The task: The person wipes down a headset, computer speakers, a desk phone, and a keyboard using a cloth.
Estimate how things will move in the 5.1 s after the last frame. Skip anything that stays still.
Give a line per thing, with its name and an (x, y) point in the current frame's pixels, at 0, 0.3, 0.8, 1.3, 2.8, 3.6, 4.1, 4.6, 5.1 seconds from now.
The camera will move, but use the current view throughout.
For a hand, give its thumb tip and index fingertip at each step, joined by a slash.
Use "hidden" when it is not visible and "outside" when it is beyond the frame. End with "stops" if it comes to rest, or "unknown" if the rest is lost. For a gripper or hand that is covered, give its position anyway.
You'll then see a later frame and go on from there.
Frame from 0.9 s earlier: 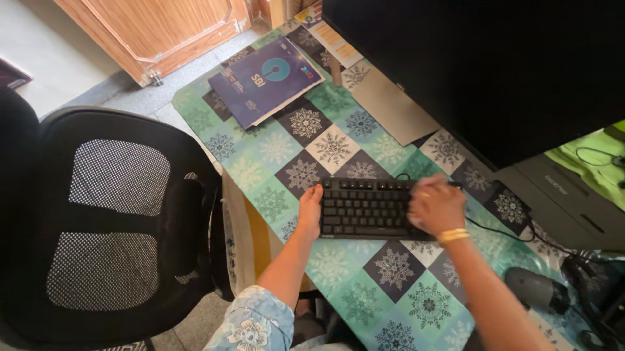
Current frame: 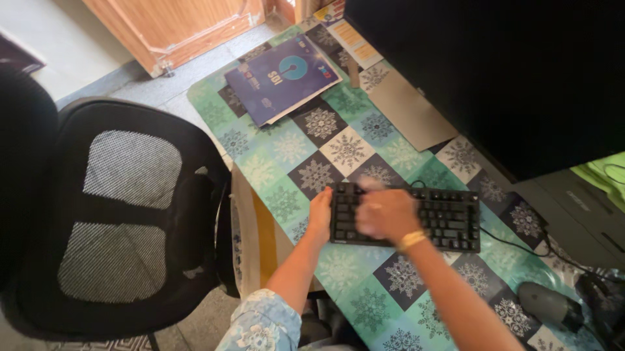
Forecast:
pink patterned cloth: (369, 200) (420, 203) (367, 216) (366, 217) (425, 214) (393, 211) (428, 223) (419, 222) (467, 227)
left hand: (328, 189)/(338, 193) (326, 188)/(340, 190) (308, 181)/(337, 189) (308, 182)/(337, 184) (321, 185)/(339, 189) stops
right hand: (365, 208)/(363, 200) (396, 203)/(395, 192) (329, 246)/(327, 221) (332, 207)/(329, 184) (389, 208)/(383, 192) (373, 208)/(355, 196) (453, 207)/(454, 203) (428, 205)/(432, 186) (494, 217)/(494, 213)

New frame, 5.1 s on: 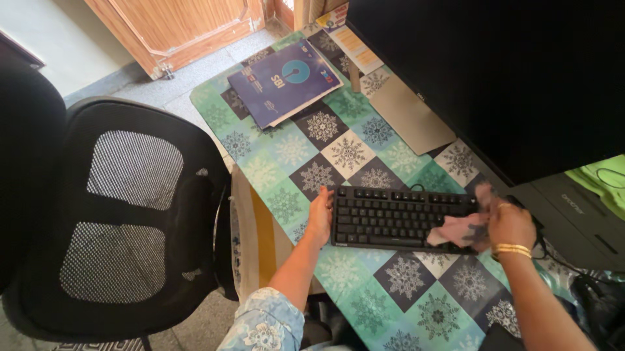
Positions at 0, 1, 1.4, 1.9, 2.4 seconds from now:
pink patterned cloth: (466, 226) (387, 188) (454, 197) (435, 223) (442, 257)
left hand: (322, 187)/(338, 191) (324, 190)/(337, 191) (331, 196)/(337, 193) (340, 190)/(341, 183) (332, 202)/(339, 197)
right hand: (492, 216)/(493, 213) (348, 187)/(347, 185) (469, 201)/(455, 186) (417, 227)/(410, 224) (448, 266)/(442, 255)

